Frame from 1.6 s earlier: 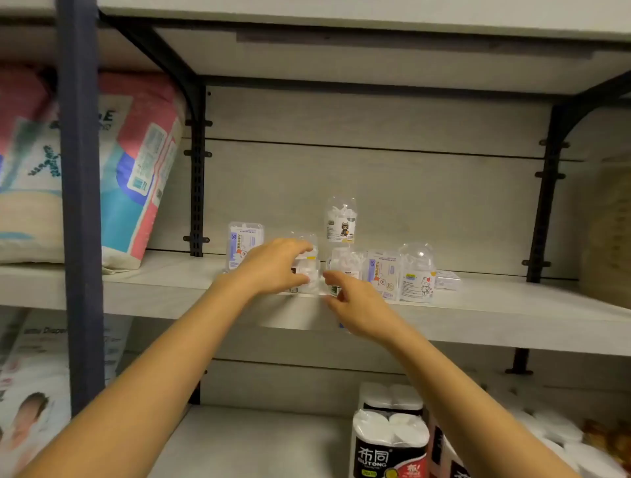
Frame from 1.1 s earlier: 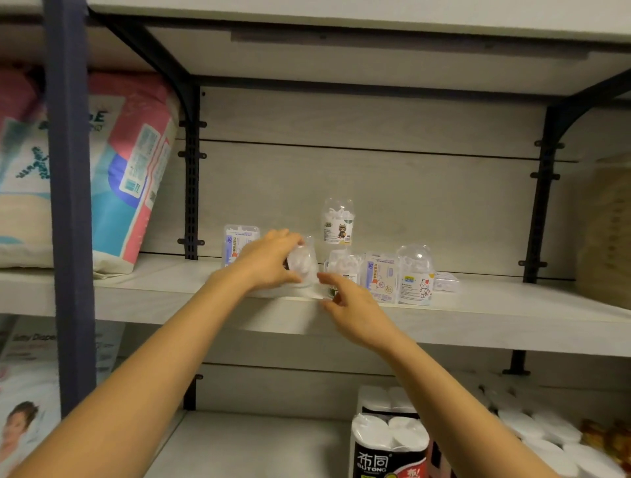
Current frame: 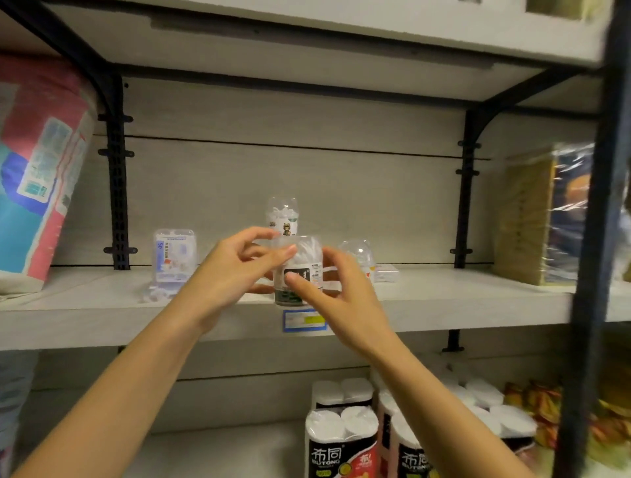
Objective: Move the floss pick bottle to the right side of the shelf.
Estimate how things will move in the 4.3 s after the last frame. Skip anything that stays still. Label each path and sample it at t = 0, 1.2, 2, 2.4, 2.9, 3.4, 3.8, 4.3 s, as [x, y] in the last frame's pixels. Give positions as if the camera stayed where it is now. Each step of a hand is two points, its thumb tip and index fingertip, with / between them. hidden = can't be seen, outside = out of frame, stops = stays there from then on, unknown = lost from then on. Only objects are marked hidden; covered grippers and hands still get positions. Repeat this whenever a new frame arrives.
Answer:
floss pick bottle with black and green label: [298, 271] [485, 274] [446, 264] [446, 263] [446, 263] [446, 263] hidden hidden
floss pick bottle with black and green label: [289, 274] [289, 274] [289, 274] [289, 274] [289, 274] [281, 261] [280, 259] [406, 260]
left hand: [295, 246]/[291, 229] [498, 262]/[482, 245] [451, 250]/[438, 237] [403, 281]/[412, 285] [270, 252]/[272, 237] [270, 245]/[273, 238] [276, 239]/[286, 237] [409, 241]/[398, 221]
right hand: [287, 275]/[305, 246] [500, 270]/[492, 244] [477, 260]/[456, 235] [430, 286]/[429, 285] [291, 234]/[284, 220] [272, 249]/[275, 229] [285, 244]/[267, 222] [401, 250]/[397, 217]

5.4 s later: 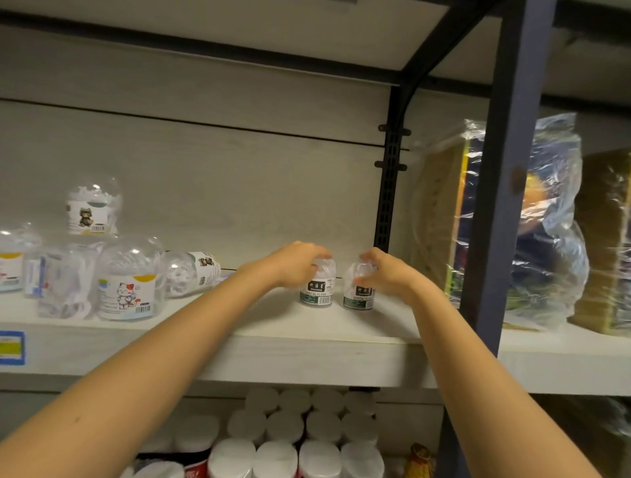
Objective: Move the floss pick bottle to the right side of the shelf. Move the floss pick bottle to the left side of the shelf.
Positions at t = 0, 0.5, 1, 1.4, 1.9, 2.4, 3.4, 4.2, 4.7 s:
domed floss pick bottle with white cat label: [131, 279] [131, 279] [131, 279] [132, 279] [16, 260] outside outside outside outside
left hand: [313, 262]/[328, 252] [298, 248]/[310, 237] [30, 290]/[55, 292] outside outside outside outside outside outside
right hand: [354, 279]/[360, 253] [348, 252]/[349, 235] [142, 290]/[139, 280] [98, 270]/[138, 229] outside/[48, 196] outside outside outside outside

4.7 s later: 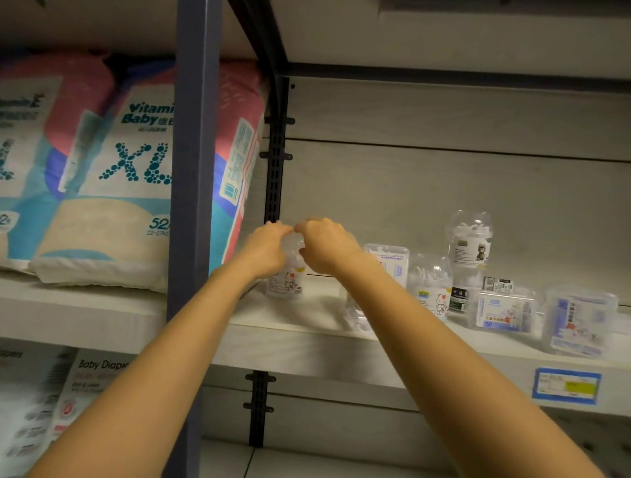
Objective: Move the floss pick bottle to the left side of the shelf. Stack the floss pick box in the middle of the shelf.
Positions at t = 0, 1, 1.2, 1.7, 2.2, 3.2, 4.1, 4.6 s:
flat floss pick box with purple label: [386, 269] [404, 266] [399, 278] [449, 304] outside outside outside outside
flat floss pick box with purple label: hidden [617, 319] [617, 319] [617, 319] [617, 319] [617, 319] [604, 301] outside
left hand: [275, 251]/[291, 223] [379, 247]/[376, 232] [382, 268]/[387, 253] [439, 296]/[421, 277] outside outside outside outside
right hand: [306, 244]/[297, 229] [401, 252]/[390, 227] [405, 245]/[387, 230] [496, 308]/[483, 278] outside outside [608, 314]/[590, 294] outside

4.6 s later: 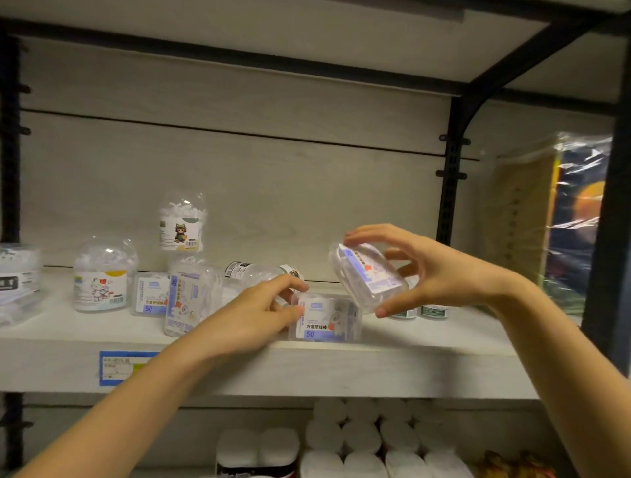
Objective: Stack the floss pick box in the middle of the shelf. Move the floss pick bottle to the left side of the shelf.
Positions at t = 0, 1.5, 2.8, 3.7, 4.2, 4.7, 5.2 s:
flat floss pick box with purple label: [368, 275] [330, 298] stops
flat floss pick box with purple label: [191, 301] [191, 301] [247, 271] [332, 276] [338, 276] stops
domed floss pick bottle with cartoon figure label: [279, 279] [279, 279] [279, 279] [279, 279] [279, 279] [271, 267] [206, 275]
left hand: [305, 304]/[315, 286] [327, 293]/[305, 294] [200, 263]/[217, 259] [313, 273]/[307, 265] [259, 243]/[258, 238] [282, 281]/[262, 250] [188, 274]/[232, 235]
right hand: [374, 310]/[344, 239] [341, 306]/[329, 282] [247, 246]/[255, 212] [334, 286]/[334, 258] [338, 245]/[343, 216] [320, 238]/[318, 217] [189, 336]/[232, 266]

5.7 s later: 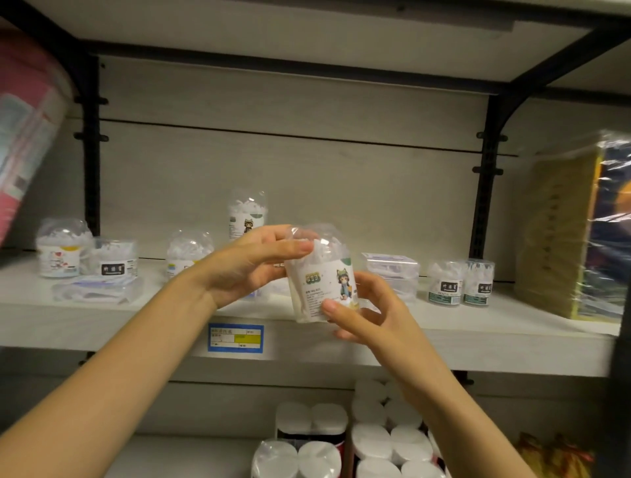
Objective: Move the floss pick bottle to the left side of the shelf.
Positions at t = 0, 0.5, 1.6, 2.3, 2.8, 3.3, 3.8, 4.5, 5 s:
domed floss pick bottle with cartoon figure label: [321, 273] [212, 300] [2, 256] [97, 256] [103, 254] stops
floss pick bottle with black and green label: [114, 259] [114, 259] [114, 259] [114, 259] [133, 259] outside [94, 283] [401, 291] [464, 279]
left hand: [318, 253]/[326, 244] [216, 284]/[214, 256] outside/[12, 210] [91, 241]/[99, 219] [56, 226]/[67, 217] outside [19, 332]/[85, 230] [399, 265]/[404, 238] [471, 256]/[458, 240]
right hand: [321, 308]/[333, 271] [190, 349]/[238, 250] outside/[41, 219] [128, 231]/[132, 220] [110, 246]/[145, 227] outside/[20, 213] [99, 254]/[143, 239] [407, 274]/[403, 238] [472, 270]/[466, 245]

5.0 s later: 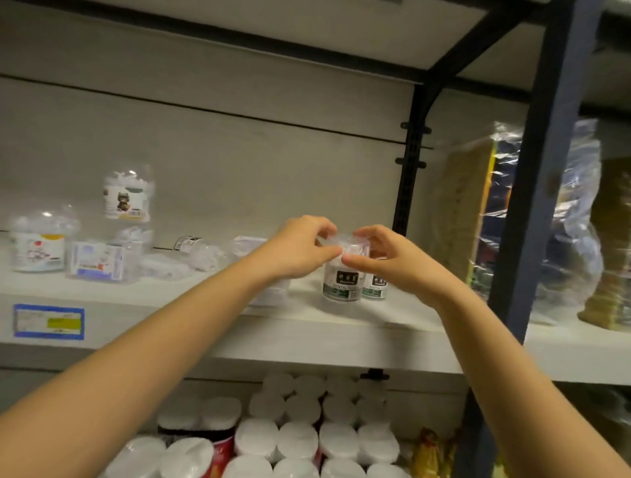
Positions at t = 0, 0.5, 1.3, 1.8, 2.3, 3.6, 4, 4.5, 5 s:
floss pick bottle with black and green label: [344, 269] [349, 280] [313, 273] stops
domed floss pick bottle with cartoon figure label: [128, 193] [128, 193] [128, 193] [128, 190] outside outside outside outside outside
left hand: [344, 244]/[340, 227] [345, 263]/[340, 240] outside/[6, 247] outside outside outside outside outside outside
right hand: [340, 258]/[350, 233] [346, 268]/[360, 248] [64, 228]/[58, 225] [103, 178]/[168, 169] outside/[60, 173] outside outside outside [19, 225]/[67, 201]

